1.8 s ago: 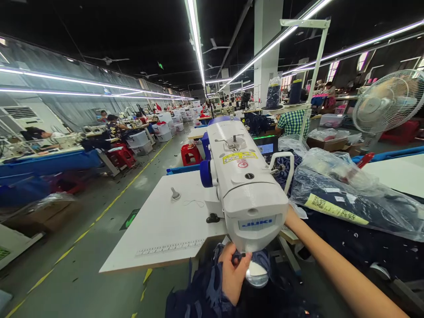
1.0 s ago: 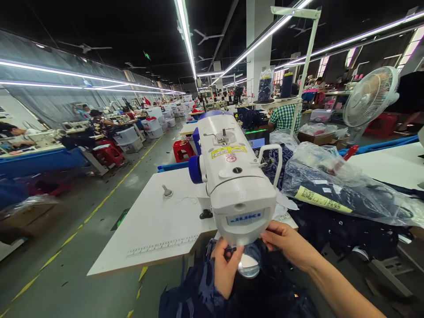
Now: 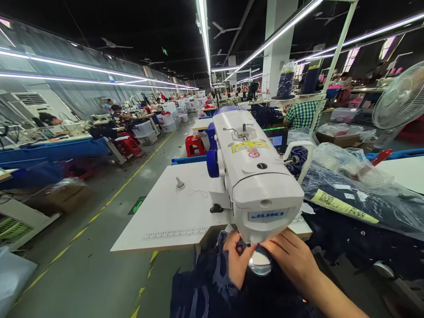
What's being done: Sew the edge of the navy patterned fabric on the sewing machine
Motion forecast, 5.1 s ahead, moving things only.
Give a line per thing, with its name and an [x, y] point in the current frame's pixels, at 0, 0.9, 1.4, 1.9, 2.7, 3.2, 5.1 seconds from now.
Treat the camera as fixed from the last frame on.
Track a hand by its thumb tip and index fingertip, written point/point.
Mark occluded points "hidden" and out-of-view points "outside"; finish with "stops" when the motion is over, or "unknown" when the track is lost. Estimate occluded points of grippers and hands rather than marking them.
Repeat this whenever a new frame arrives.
navy patterned fabric: [242, 293] [250, 290] [250, 291] [249, 293] [249, 294] [247, 295] outside
left hand: [252, 240]/[249, 239] [251, 239]/[249, 234] [245, 238]/[245, 234] [245, 237]/[245, 234] [244, 237]/[244, 235] [244, 236]/[243, 237] [231, 232]/[233, 240]
right hand: [270, 247]/[259, 244] [268, 238]/[265, 236] [274, 239]/[271, 238] [273, 238]/[272, 239] [273, 237]/[273, 238] [271, 237]/[272, 239] outside/[239, 272]

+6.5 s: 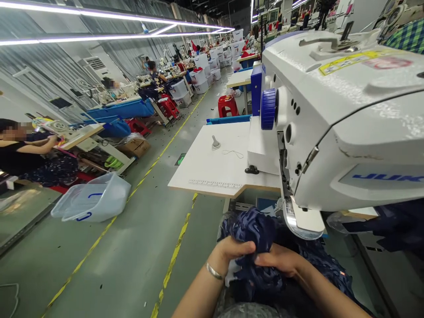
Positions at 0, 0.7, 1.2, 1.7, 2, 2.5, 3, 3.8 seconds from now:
navy patterned fabric: [262, 256] [267, 243] [273, 256] [280, 257] [285, 261] [283, 253] [282, 241] [279, 233]
left hand: [251, 243]/[265, 241] [248, 220]/[258, 225] [262, 243]/[289, 253] [276, 264]/[300, 263] [273, 244]/[282, 252] [270, 233]/[280, 232] [270, 226]/[272, 239] [273, 203]/[272, 200]
right hand: [255, 261]/[244, 248] [279, 241]/[272, 235] [302, 249]/[286, 240] [311, 254]/[304, 256] [345, 285]/[352, 296] [316, 249]/[333, 269] [304, 233]/[300, 244] [310, 210]/[312, 213]

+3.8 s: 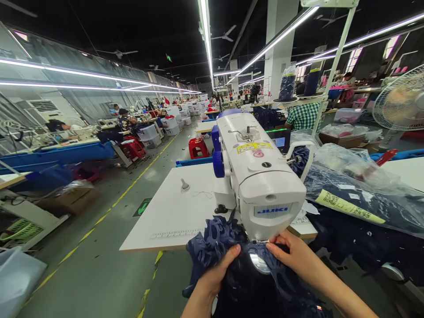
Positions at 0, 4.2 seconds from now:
left hand: [239, 244]/[240, 240] [252, 236]/[255, 231]
right hand: [268, 243]/[271, 245] [276, 235]/[273, 235]

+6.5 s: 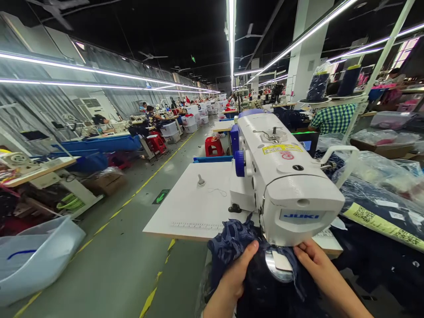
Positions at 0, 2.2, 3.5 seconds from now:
navy patterned fabric: [262, 281] [257, 315] [253, 290]
left hand: [255, 242]/[260, 241] outside [222, 247]/[223, 246]

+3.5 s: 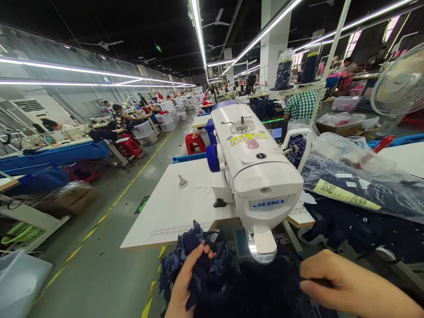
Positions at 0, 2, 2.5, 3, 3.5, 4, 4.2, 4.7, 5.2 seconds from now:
navy patterned fabric: [238, 283] [249, 270] [252, 268] [251, 273] [253, 273] stops
left hand: [206, 247]/[208, 246] [251, 233]/[249, 226] [256, 228]/[252, 216] [253, 232]/[247, 218] [241, 233]/[239, 223] [222, 231]/[226, 226] [223, 229]/[230, 225] [233, 227]/[233, 220] unknown
right hand: [293, 286]/[324, 297] [276, 190]/[273, 190] [277, 190]/[277, 190] [279, 215]/[276, 215] [284, 235]/[271, 233] [272, 240]/[262, 234] [269, 233]/[262, 234] [263, 229]/[257, 218] [275, 228]/[269, 225]

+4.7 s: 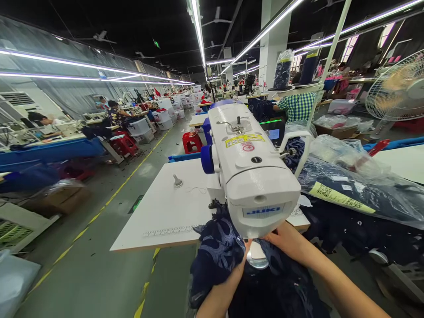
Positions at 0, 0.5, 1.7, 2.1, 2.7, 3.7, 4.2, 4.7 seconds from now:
navy patterned fabric: [250, 281] [249, 279] [250, 279] [247, 279] [235, 287] [240, 287] [236, 289] [237, 299]
right hand: [258, 233]/[252, 222] [270, 232]/[264, 229] [270, 233]/[268, 232] [270, 233]/[269, 235] [267, 234]/[261, 228] [297, 272]/[300, 276] [275, 293]/[260, 288] [255, 286]/[245, 291]

